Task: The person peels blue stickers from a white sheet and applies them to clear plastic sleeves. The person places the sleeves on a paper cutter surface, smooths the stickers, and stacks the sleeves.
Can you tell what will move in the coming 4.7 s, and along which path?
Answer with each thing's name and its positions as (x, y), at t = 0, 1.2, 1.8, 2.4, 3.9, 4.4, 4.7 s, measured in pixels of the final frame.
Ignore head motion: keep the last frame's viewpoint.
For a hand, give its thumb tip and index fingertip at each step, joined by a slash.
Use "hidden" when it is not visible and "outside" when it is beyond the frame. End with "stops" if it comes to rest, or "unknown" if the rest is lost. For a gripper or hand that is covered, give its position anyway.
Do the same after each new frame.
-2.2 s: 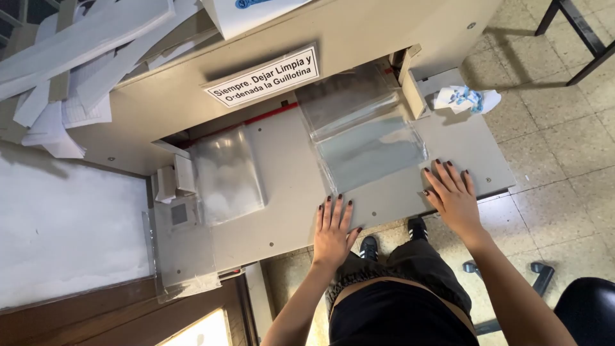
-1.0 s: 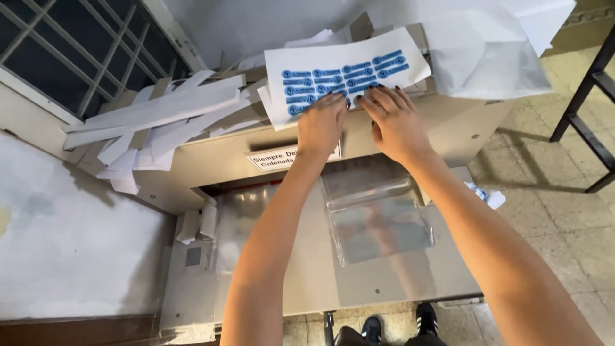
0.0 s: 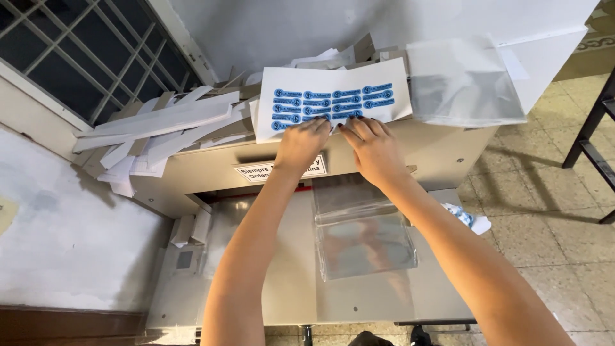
blue sticker: hidden (315, 117) (341, 209) (362, 301) (358, 299) stops
left hand: (322, 126)/(325, 133) (316, 118)/(316, 119) (340, 218)/(345, 217) (354, 303)/(355, 303) stops
right hand: (356, 143)/(340, 129) (360, 148)/(340, 126) (346, 212)/(342, 206) (372, 299)/(375, 300) (360, 294)/(373, 297) stops

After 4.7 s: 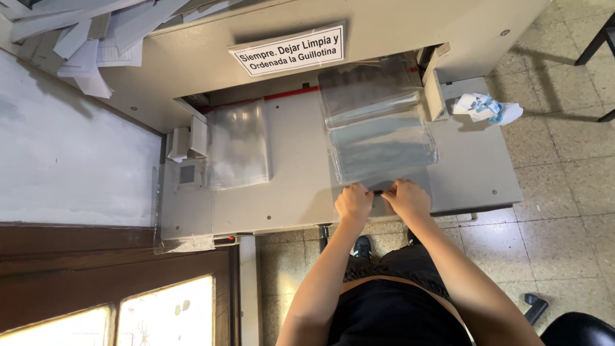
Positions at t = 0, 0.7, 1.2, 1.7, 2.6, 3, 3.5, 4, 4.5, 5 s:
blue sticker: (378, 192) (380, 194) (379, 195) (362, 119) (372, 197) stops
clear plastic sleeve: (381, 170) (382, 169) (381, 165) (381, 123) (376, 131) (374, 129) (378, 169) stops
left hand: (371, 195)/(368, 200) (374, 216)/(374, 200) (367, 188)/(368, 192) (346, 109)/(347, 106) (363, 157)/(368, 134) (361, 161)/(359, 136) outside outside (303, 9)/outside (299, 19)/outside
right hand: (377, 190)/(392, 195) (424, 191)/(424, 186) (429, 194)/(438, 182) (418, 208)/(410, 187) (417, 208)/(410, 188) (400, 183)/(393, 167) (342, 10)/outside (346, 21)/outside (350, 23)/outside (354, 18)/outside

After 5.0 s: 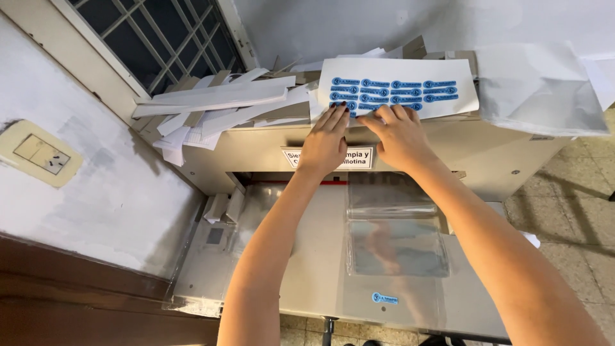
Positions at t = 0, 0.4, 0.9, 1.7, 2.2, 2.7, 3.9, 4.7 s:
blue sticker: (348, 109) (348, 109) (348, 109) (348, 109) (348, 109) (348, 109) (334, 117) (334, 114)
left hand: (340, 137)/(349, 112) (339, 138)/(348, 111) (349, 131)/(355, 122) (362, 131)/(361, 110) (357, 121)/(362, 111) (342, 105)/(346, 105) (338, 129)/(333, 119) (337, 129)/(330, 112)
right hand: (384, 143)/(363, 121) (380, 143)/(361, 120) (377, 142)/(370, 129) (368, 127)/(369, 108) (369, 122)/(368, 106) (367, 119)/(367, 106) (367, 118)/(367, 101) (366, 119)/(363, 101)

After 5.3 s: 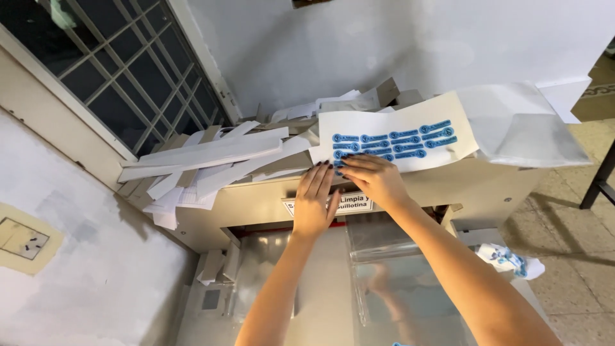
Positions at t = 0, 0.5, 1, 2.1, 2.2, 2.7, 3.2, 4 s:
blue sticker: (400, 344) (400, 344) (400, 344) (400, 344) (400, 344) (400, 344) (400, 344) (389, 275)
blue sticker: (339, 172) (341, 177) (372, 211) (588, 261) (571, 266) (510, 279) hidden hidden
clear plastic sleeve: (408, 308) (408, 308) (408, 308) (408, 308) (408, 308) (408, 308) (408, 308) (408, 284)
left hand: (340, 188)/(333, 168) (348, 195)/(348, 195) (367, 211)/(370, 215) (581, 261)/(577, 268) (560, 266)/(557, 260) (507, 317)/(512, 313) outside (382, 282)/(386, 281)
right hand: (346, 172)/(338, 168) (345, 172)/(339, 166) (385, 208)/(382, 210) (593, 259)/(585, 254) (582, 262)/(577, 260) (519, 283)/(509, 276) (514, 274)/(505, 274) (451, 313)/(440, 298)

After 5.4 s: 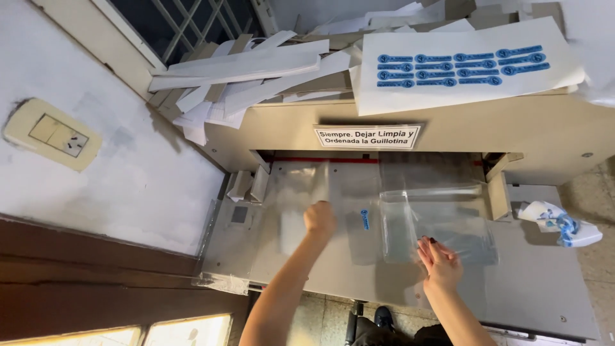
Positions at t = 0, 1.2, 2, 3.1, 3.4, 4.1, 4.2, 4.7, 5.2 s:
stack of clear plastic sleeves: (303, 207) (377, 225) (308, 203) (302, 203) stops
pile of clear plastic sleeves: (435, 219) (435, 219) (435, 219) (435, 219) (440, 228) (439, 174) (440, 174) (455, 185) (455, 185)
clear plastic sleeve: hidden hidden hidden hidden (437, 240) (435, 251) (440, 255) (436, 254) (433, 253)
left hand: (326, 217)/(326, 215) (351, 211)/(343, 224) (295, 223)/(289, 203) (411, 263)/(401, 247) (396, 242)/(377, 231) (385, 253)/(378, 241) (388, 260)/(378, 241) (428, 311)/(428, 277) (428, 309)/(430, 280)
right hand: (431, 242)/(435, 247) (390, 229)/(393, 215) (346, 222)/(352, 206) (479, 255)/(485, 238) (481, 240)/(496, 229) (500, 167)/(473, 165) (492, 175)/(486, 173) (446, 272)/(453, 244) (457, 288)/(465, 259)

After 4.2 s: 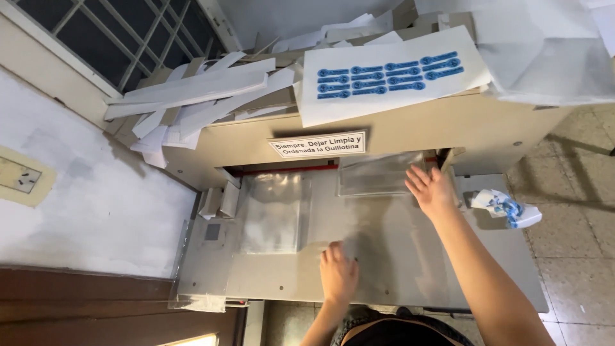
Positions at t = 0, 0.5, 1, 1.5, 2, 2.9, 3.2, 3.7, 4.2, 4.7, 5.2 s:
white sheet of blue stickers: (391, 77) (391, 77) (391, 77) (391, 77) (383, 87) (486, 183) (461, 168) (415, 39) (413, 63) stops
blue sticker: (406, 86) (406, 86) (406, 86) (406, 86) (413, 119) (434, 217) (389, 206) (311, 233) (380, 223) (397, 254) (396, 269)
left hand: (351, 260)/(341, 243) (391, 305)/(389, 272) (390, 303)/(391, 276) (383, 249)/(390, 224) (402, 101)/(412, 88) (431, 228)/(437, 216) (378, 206)/(389, 213) (307, 240)/(302, 236) (375, 235)/(360, 206) (387, 258)/(381, 244) (387, 269)/(382, 257)
right hand: (437, 170)/(434, 168) (405, 266)/(409, 238) (416, 280)/(419, 251) (433, 253)/(438, 227) (446, 123)/(453, 127) (444, 217)/(438, 202) (433, 215)/(440, 179) (464, 60)/(460, 64) (386, 218)/(385, 212) (407, 257)/(409, 257) (402, 273)/(408, 272)

